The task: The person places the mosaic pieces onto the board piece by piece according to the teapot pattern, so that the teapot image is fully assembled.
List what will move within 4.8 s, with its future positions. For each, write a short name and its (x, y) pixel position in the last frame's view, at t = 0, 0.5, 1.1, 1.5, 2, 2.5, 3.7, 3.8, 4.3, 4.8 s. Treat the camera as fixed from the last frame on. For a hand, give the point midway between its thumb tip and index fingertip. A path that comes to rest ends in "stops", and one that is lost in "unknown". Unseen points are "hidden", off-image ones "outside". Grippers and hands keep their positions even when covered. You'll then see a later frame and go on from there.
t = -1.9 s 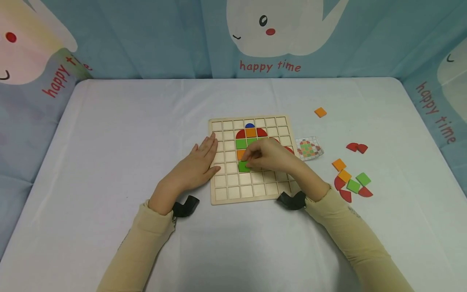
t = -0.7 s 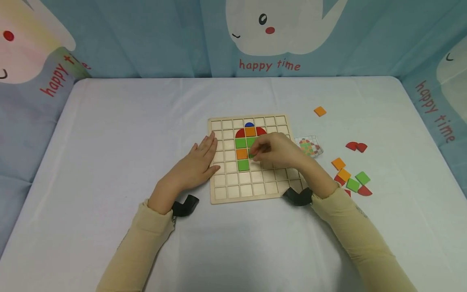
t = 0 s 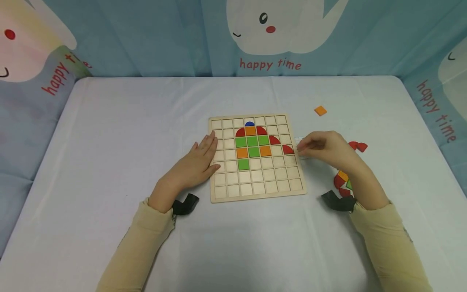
right hand: (295, 151) (322, 152) (334, 156) (337, 159) (336, 162) (336, 162) (338, 163) (339, 163) (340, 165) (338, 161)

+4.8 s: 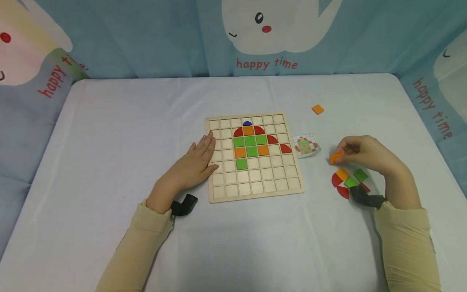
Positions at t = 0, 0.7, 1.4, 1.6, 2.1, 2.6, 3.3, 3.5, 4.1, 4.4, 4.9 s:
orange square tile: (336, 157) (319, 150) (277, 154) (269, 157) (258, 161) (254, 162) stops
right hand: (335, 159) (317, 151) (274, 154) (266, 157) (256, 159) (251, 162) (252, 161) (252, 160) (253, 160) (253, 160) (257, 157)

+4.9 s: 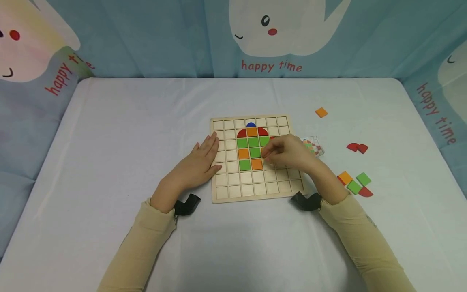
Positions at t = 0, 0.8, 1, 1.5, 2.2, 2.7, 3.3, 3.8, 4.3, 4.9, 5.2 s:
green square tile: (363, 178) (363, 178) (363, 178) (363, 178) (364, 178) (362, 178) (361, 177) (358, 174) (354, 169) (342, 158) (326, 155)
right hand: (261, 159) (314, 155) (328, 159) (356, 171) (363, 178) (361, 179) (357, 178) (353, 175) (353, 169) (342, 158) (327, 155)

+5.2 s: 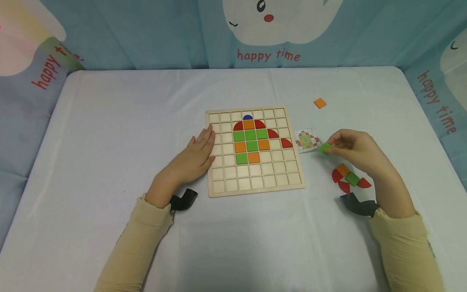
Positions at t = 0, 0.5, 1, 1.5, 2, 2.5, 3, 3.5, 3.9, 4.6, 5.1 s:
green square tile: (325, 148) (308, 147) (288, 149) (269, 154) (268, 155) stops
right hand: (325, 148) (306, 147) (285, 149) (267, 154) (265, 154) (266, 153) (268, 152) (290, 143) (318, 136) (351, 130) (361, 129)

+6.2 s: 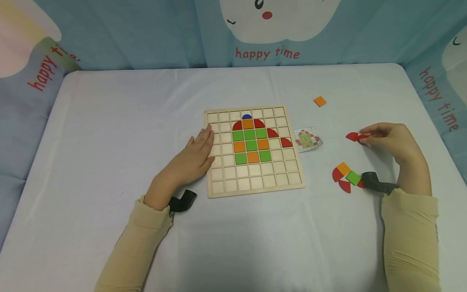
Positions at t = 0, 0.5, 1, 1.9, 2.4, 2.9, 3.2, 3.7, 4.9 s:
red quarter-circle tile: (363, 137) (362, 137) (362, 130) (321, 135) (299, 146) (293, 153) (293, 153) (289, 152) (288, 152)
right hand: (359, 134) (359, 137) (361, 128) (321, 133) (300, 144) (293, 150) (293, 150) (292, 152) (342, 154)

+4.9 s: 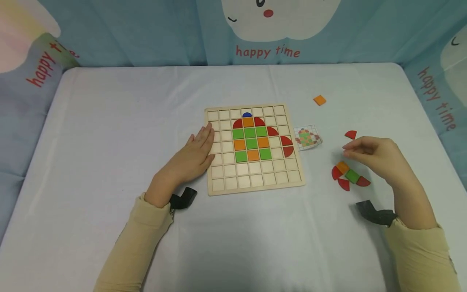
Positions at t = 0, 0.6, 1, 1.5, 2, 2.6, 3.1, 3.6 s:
green square tile: (352, 176) (352, 176) (352, 175) (344, 168) (343, 170) (343, 170) (343, 170) hidden
orange square tile: (342, 167) (342, 167) (342, 167) (336, 160) (334, 159) (333, 159) (327, 158) (299, 163)
right hand: (342, 153) (348, 167) (353, 176) (344, 171) (333, 159) (331, 160) (326, 159) (299, 165)

